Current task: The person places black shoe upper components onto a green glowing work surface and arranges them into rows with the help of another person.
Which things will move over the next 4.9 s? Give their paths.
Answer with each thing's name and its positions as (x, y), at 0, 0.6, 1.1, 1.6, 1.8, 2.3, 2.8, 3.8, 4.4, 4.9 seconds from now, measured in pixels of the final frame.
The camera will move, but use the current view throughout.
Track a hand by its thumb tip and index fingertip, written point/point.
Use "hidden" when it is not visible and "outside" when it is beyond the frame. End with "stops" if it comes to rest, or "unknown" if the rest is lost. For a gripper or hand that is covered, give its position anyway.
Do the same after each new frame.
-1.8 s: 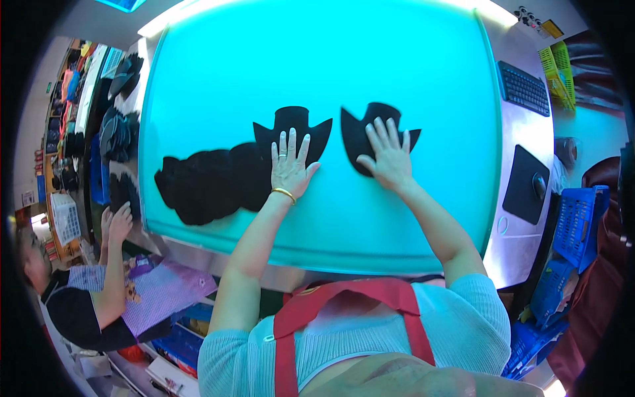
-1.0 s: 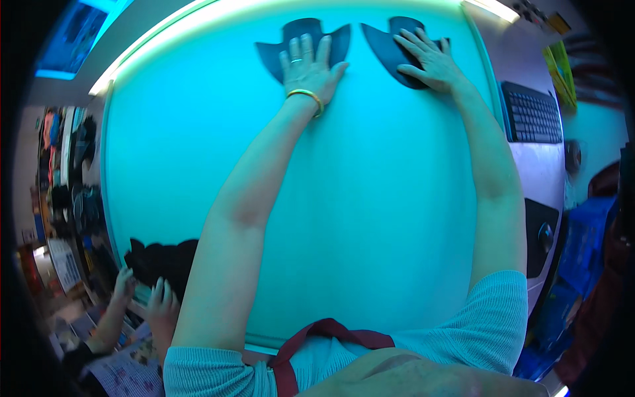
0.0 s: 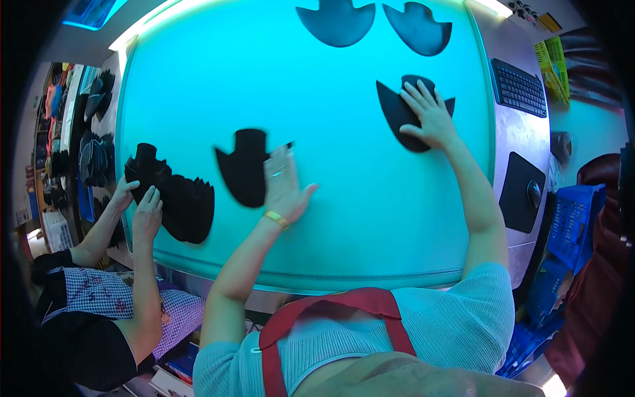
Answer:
black shoe upper piece: (415, 113) (426, 104) (434, 97) (436, 95) (432, 89) (421, 106) stops
black shoe upper piece: (248, 167) (350, 93) (346, 93) (350, 84) (337, 80) (327, 103) stops
black shoe upper piece: hidden hidden hidden hidden hidden hidden (267, 247) (425, 201) (427, 217) (427, 217)
black shoe upper piece: hidden hidden hidden hidden hidden hidden (185, 235) (333, 194) (340, 199) (340, 199)
left hand: (316, 181)/(290, 149) (363, 112)/(367, 84) (359, 69)/(346, 41) (369, 94)/(363, 63) (362, 109)/(359, 78) (219, 244)/(201, 235) (224, 241)/(209, 223) (371, 224)/(363, 187) (238, 237)/(211, 230) (216, 222)/(197, 209)

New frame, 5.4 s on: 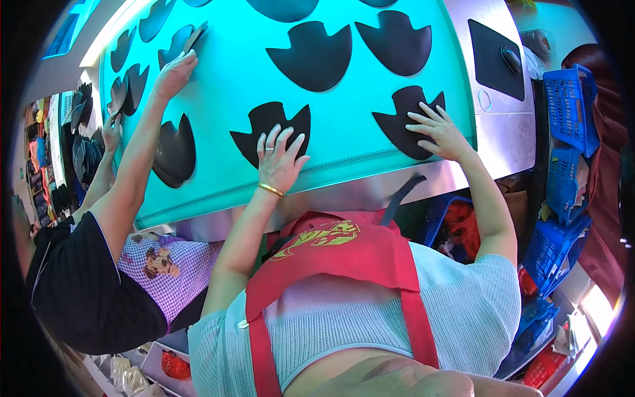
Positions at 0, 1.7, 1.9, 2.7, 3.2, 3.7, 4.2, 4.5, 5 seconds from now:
black shoe upper piece: (410, 121) (454, 127) stops
black shoe upper piece: (270, 134) (346, 147) stops
black shoe upper piece: hidden (213, 146) (217, 135) (232, 104) (233, 99) (233, 99) (228, 97) (227, 93) (231, 93)
black shoe upper piece: hidden hidden hidden (179, 175) (254, 173) (262, 177) stops
black shoe upper piece: hidden hidden hidden hidden (166, 176) (175, 148) (179, 151) (176, 144) (169, 121)
left hand: (306, 159)/(299, 133) (243, 194)/(222, 174) (218, 40)/(221, 36) (186, 183)/(174, 168) (252, 184)/(249, 181) (200, 142)/(180, 138) (159, 131)/(143, 137) (209, 149)/(189, 135) (195, 121)/(176, 109)
right hand: (423, 146)/(408, 125) (209, 173)/(193, 154) (229, 150)/(207, 134) (240, 121)/(222, 100) (245, 161)/(223, 142) (257, 206)/(235, 187) (233, 138)/(221, 114) stops

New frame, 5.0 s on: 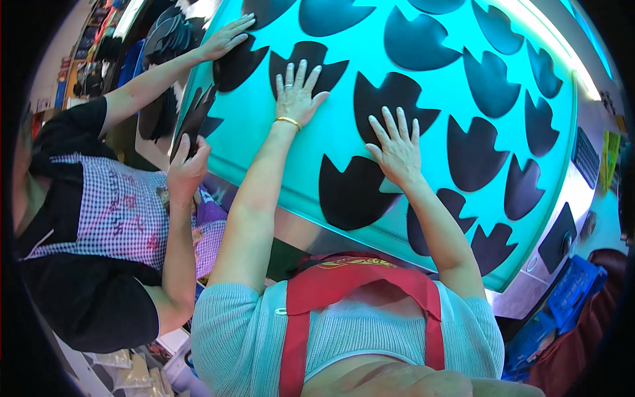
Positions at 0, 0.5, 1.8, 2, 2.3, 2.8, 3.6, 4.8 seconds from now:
black shoe upper piece: (490, 84) (490, 84) (508, 89) (507, 91) (507, 87) (477, 69) stops
black shoe upper piece: (475, 154) (475, 154) (475, 154) (475, 154) (475, 154) (473, 142) (464, 137) (457, 136)
black shoe upper piece: (438, 221) (438, 221) (438, 221) (438, 221) (438, 221) (438, 221) (438, 221) (415, 240)
black shoe upper piece: (394, 108) (400, 112) (415, 114) (410, 115) (404, 110) (382, 102) stops
black shoe upper piece: (355, 193) (364, 188) (379, 197) (376, 203) (376, 203) (373, 183) (365, 174) (330, 214)
left hand: (327, 93)/(318, 66) (373, 223)/(383, 190) (396, 204)/(399, 164) (413, 169)/(417, 127) (411, 171)/(418, 134) (383, 193)/(392, 162) (375, 189)/(384, 162) (358, 261)/(366, 250)
right hand: (368, 145)/(372, 117) (377, 142)/(382, 115) (459, 78)/(474, 63) (456, 79)/(469, 61) (480, 79)/(497, 65) (465, 158)/(474, 139) (450, 164)/(462, 146) (411, 254)/(416, 242)

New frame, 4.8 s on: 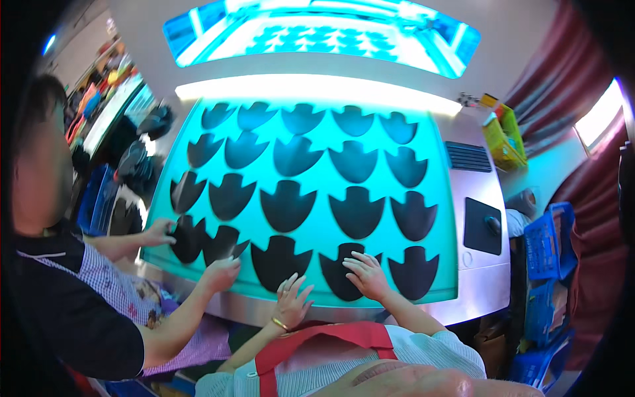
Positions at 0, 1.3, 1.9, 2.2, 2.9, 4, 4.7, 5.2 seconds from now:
black shoe upper piece: (349, 271) (368, 275) stops
black shoe upper piece: (280, 264) (305, 271) stops
left hand: (314, 301)/(314, 286) (340, 314)/(323, 319) (345, 307)/(328, 313) (346, 311)/(329, 318) (357, 305)/(344, 305) (344, 313)/(330, 315) (344, 320)/(330, 323) (339, 301)/(322, 301)
right hand: (348, 276)/(346, 263) (510, 235)/(519, 226) (508, 222)/(516, 214) (505, 224)/(512, 215) (514, 223)/(522, 215) (506, 229)/(515, 221) (506, 231)/(516, 223) (501, 217)/(508, 212)

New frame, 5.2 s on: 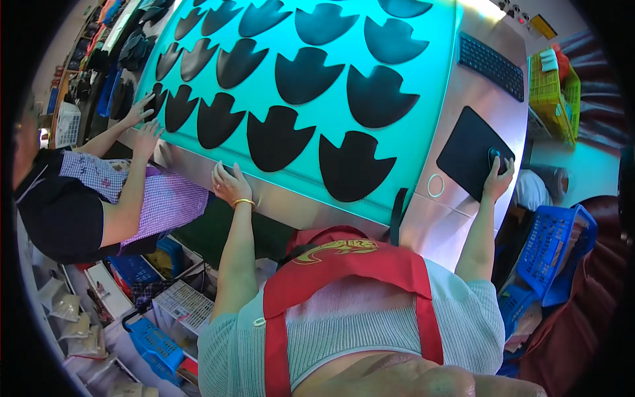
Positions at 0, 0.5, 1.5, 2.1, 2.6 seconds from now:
left hand: (237, 166)/(221, 162) (235, 168)/(218, 164) (237, 169)/(221, 165) (240, 184)/(222, 182) (241, 183)/(223, 182)
right hand: (497, 158)/(511, 159) (499, 165)/(513, 166) (501, 165)/(514, 165) (505, 178)/(520, 177) (503, 178)/(518, 178)

